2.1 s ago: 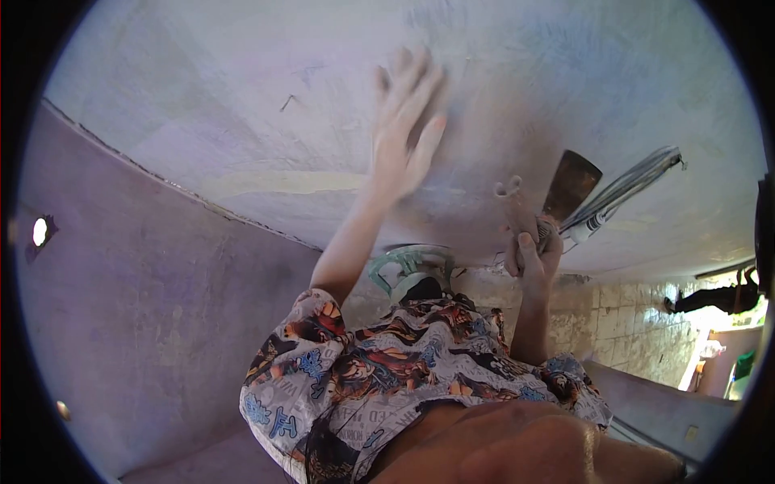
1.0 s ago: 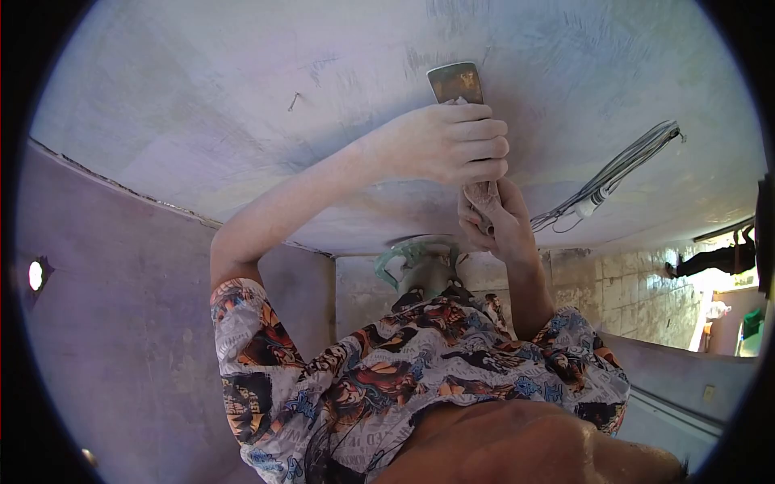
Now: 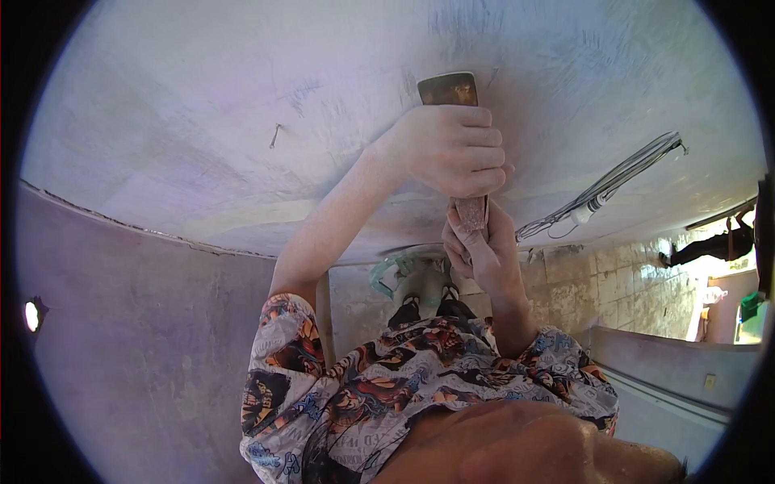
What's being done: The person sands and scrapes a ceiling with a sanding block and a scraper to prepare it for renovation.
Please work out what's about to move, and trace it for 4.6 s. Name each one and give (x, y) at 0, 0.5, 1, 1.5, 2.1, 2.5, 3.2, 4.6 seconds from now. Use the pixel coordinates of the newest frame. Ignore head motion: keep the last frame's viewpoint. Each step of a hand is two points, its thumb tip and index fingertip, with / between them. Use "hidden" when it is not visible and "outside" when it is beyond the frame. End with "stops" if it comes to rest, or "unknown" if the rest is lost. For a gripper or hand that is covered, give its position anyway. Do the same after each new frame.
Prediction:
metal scraper: (458, 151) (451, 150) (445, 151) (448, 153) (450, 148) (453, 148) (453, 151) (442, 151)
folded sandpaper block: (470, 203) (461, 206) (456, 207) (460, 209) (463, 209) (464, 209) (463, 209) (452, 211)
left hand: (506, 164)/(470, 172) (494, 153)/(461, 171) (482, 144)/(451, 167) (484, 148)/(452, 172) (491, 156)/(466, 169) (481, 164)/(467, 168) (487, 162)/(465, 170) (470, 168)/(455, 171)
right hand: (454, 213)/(449, 215) (442, 214)/(440, 217) (438, 217)/(434, 216) (445, 219)/(440, 221) (446, 217)/(443, 222) (446, 216)/(443, 221) (445, 220)/(442, 219) (435, 222)/(432, 221)

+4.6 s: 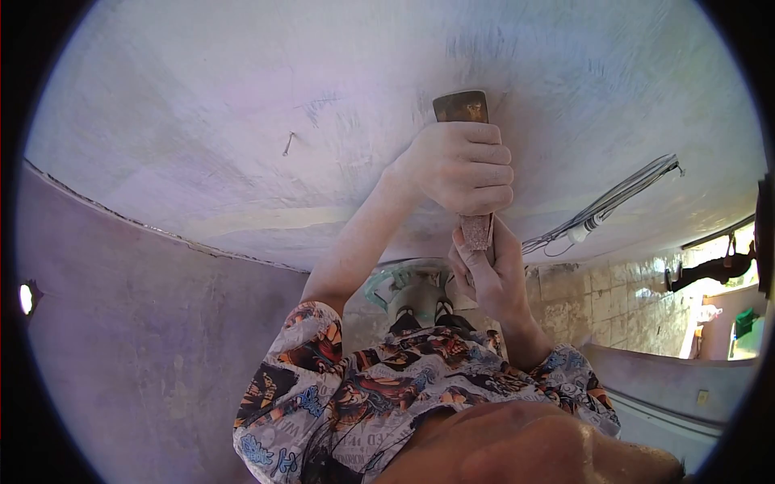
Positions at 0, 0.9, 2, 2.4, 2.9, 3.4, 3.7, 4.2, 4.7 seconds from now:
metal scraper: (469, 167) (467, 193) (459, 223) (421, 233) (333, 251) (307, 250) (311, 248) (305, 261) (297, 287)
folded sandpaper block: (475, 224) (481, 228) (463, 237) (434, 248) (427, 239) (365, 250) (368, 248) (346, 257) (349, 266)
left hand: (494, 185)/(481, 186) (486, 209)/(481, 207) (420, 248)/(413, 234) (427, 264)/(451, 246) (343, 256)/(359, 256) (352, 252)/(343, 235) (354, 253)/(345, 234) (340, 257)/(327, 254) (340, 279)/(338, 257)
right hand: (459, 234)/(455, 234) (471, 241)/(470, 239) (468, 258)/(450, 252) (443, 272)/(426, 273) (435, 260)/(417, 273) (376, 266)/(368, 269) (378, 258)/(372, 240) (359, 276)/(350, 261) (373, 276)/(352, 271)

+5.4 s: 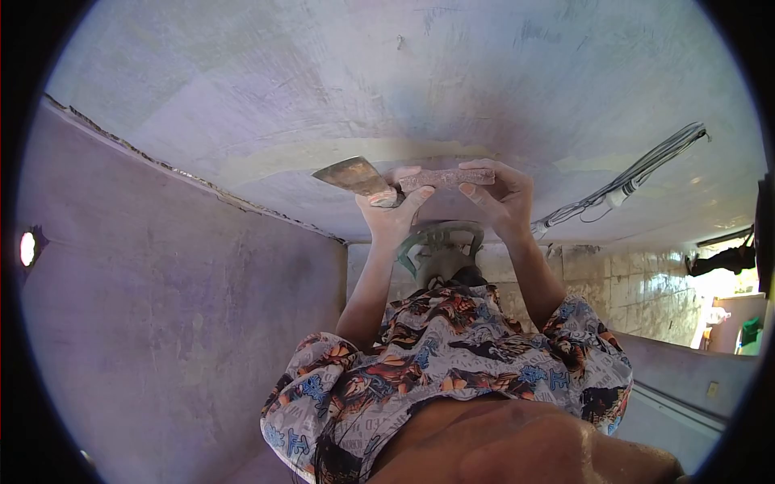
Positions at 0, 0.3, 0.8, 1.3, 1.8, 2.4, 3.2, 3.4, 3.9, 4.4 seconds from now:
metal scraper: (374, 189) (379, 184) (407, 178) (398, 153) (388, 130) (381, 73) (385, 134) (406, 143) (380, 155) (383, 143)
folded sandpaper block: (447, 178) (457, 171) (476, 176) (457, 156) (535, 133) hidden hidden hidden hidden hidden
left hand: (424, 185)/(405, 168) (437, 180)/(418, 168) (451, 168)/(442, 154) (456, 156)/(439, 142) (438, 124)/(427, 118) (418, 50)/(413, 45) (442, 105)/(437, 115) (456, 118)/(446, 126) (440, 131)/(430, 134) (431, 119)/(426, 124)
right hand: (462, 189)/(461, 166) (463, 175)/(463, 155) (502, 169)/(481, 151) (479, 177)/(469, 152) (521, 132)/(519, 107) unknown

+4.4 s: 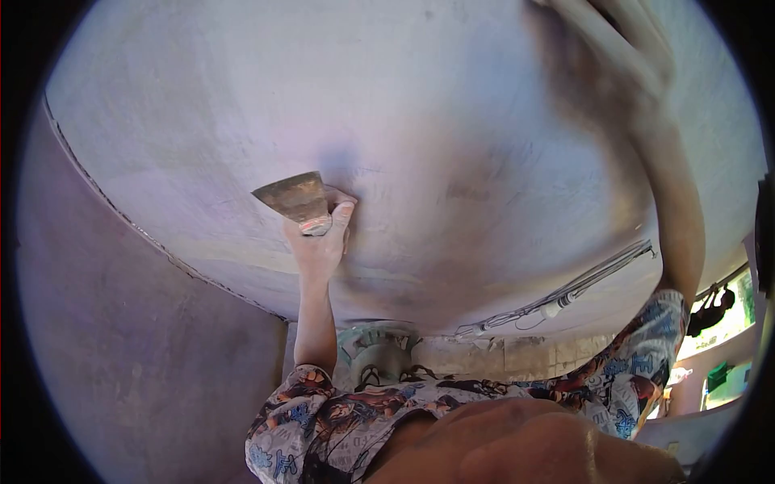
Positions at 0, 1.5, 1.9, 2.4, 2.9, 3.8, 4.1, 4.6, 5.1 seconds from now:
metal scraper: (309, 215) (295, 209) (300, 202) (298, 200) (322, 186) (358, 183) (366, 194) (365, 211) (356, 210)
folded sandpaper block: hidden (605, 58) (579, 42) hidden hidden (592, 72) (592, 99) (615, 95) hidden
left hand: (342, 199)/(340, 203) (334, 198)/(328, 191) (336, 190)/(332, 183) (331, 185)/(327, 181) (353, 174)/(349, 168) (391, 179)/(385, 174) (399, 187)/(392, 181) (399, 200)/(393, 195) (389, 201)/(383, 193)
right hand: outside (589, 54)/(594, 46) (568, 42)/(571, 36) (524, 11)/(524, 1) outside (583, 35)/(587, 33) (590, 74)/(592, 71) (618, 60)/(617, 59) (604, 41)/(610, 40)

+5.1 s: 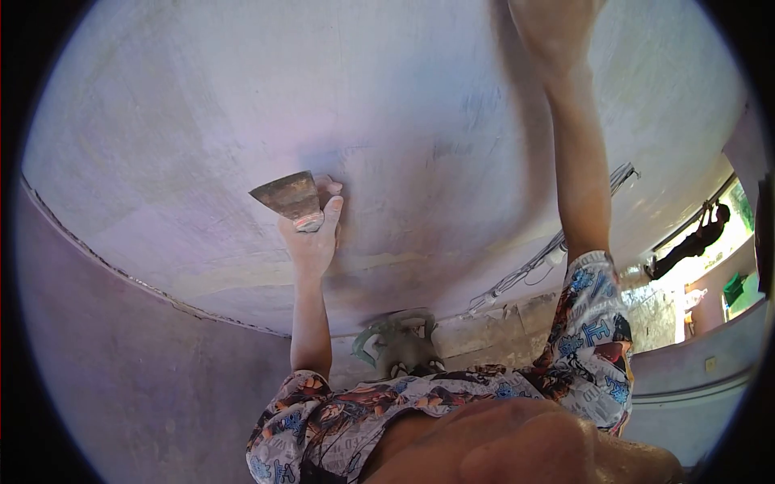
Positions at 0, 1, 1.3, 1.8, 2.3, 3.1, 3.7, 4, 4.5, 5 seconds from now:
metal scraper: (304, 213) (309, 211) (307, 213) (309, 196) (305, 186) (402, 156) (472, 128) (475, 126) (481, 124) (463, 119)
folded sandpaper block: hidden hidden hidden (432, 85) (399, 165) (405, 202) (454, 181) (453, 179) (453, 167) (443, 166)
left hand: (335, 195)/(328, 188) (339, 194)/(332, 186) (341, 196)/(335, 190) (341, 184)/(337, 179) (330, 181)/(320, 190) (211, 113)/(184, 98) outside (339, 7)/outside unknown
right hand: outside outside outside (453, 73)/(441, 59) (395, 161)/(381, 156) (397, 220)/(395, 213) (446, 188)/(449, 184) (447, 186)/(449, 182) (446, 179)/(448, 172) (435, 174)/(437, 169)

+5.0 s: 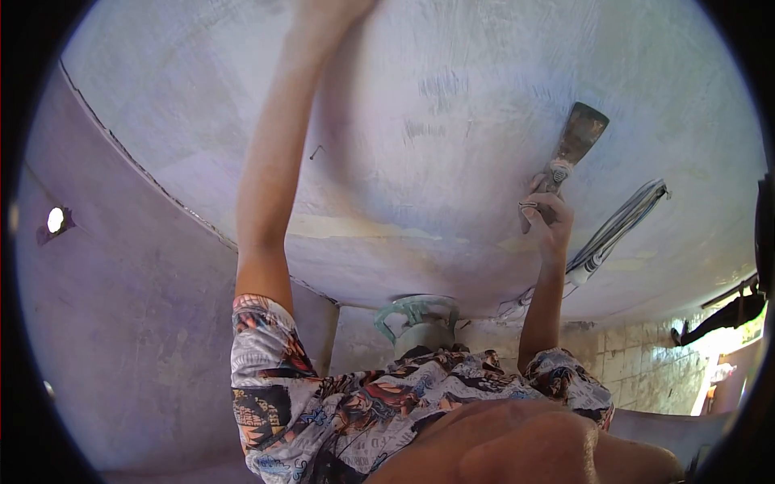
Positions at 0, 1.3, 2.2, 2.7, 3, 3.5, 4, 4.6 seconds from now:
metal scraper: (564, 161) (409, 211) (412, 225) (402, 219) (404, 235) (438, 225) (422, 231) (415, 221)
folded sandpaper block: (533, 201) (437, 239) (442, 232) (427, 250) (424, 252) (441, 256) (450, 250) (443, 242)
left hand: outside (443, 228)/(447, 226) (449, 245)/(440, 247) (431, 234)/(428, 238) (439, 250)/(429, 258) (453, 249)/(459, 243) (443, 245)/(451, 233) (444, 232)/(443, 234)
right hand: (523, 207)/(527, 202) (465, 260)/(456, 249) (451, 254)/(449, 235) (435, 273)/(442, 243) (430, 276)/(428, 248) (438, 277)/(436, 255) (444, 270)/(453, 248) (461, 256)/(464, 233)

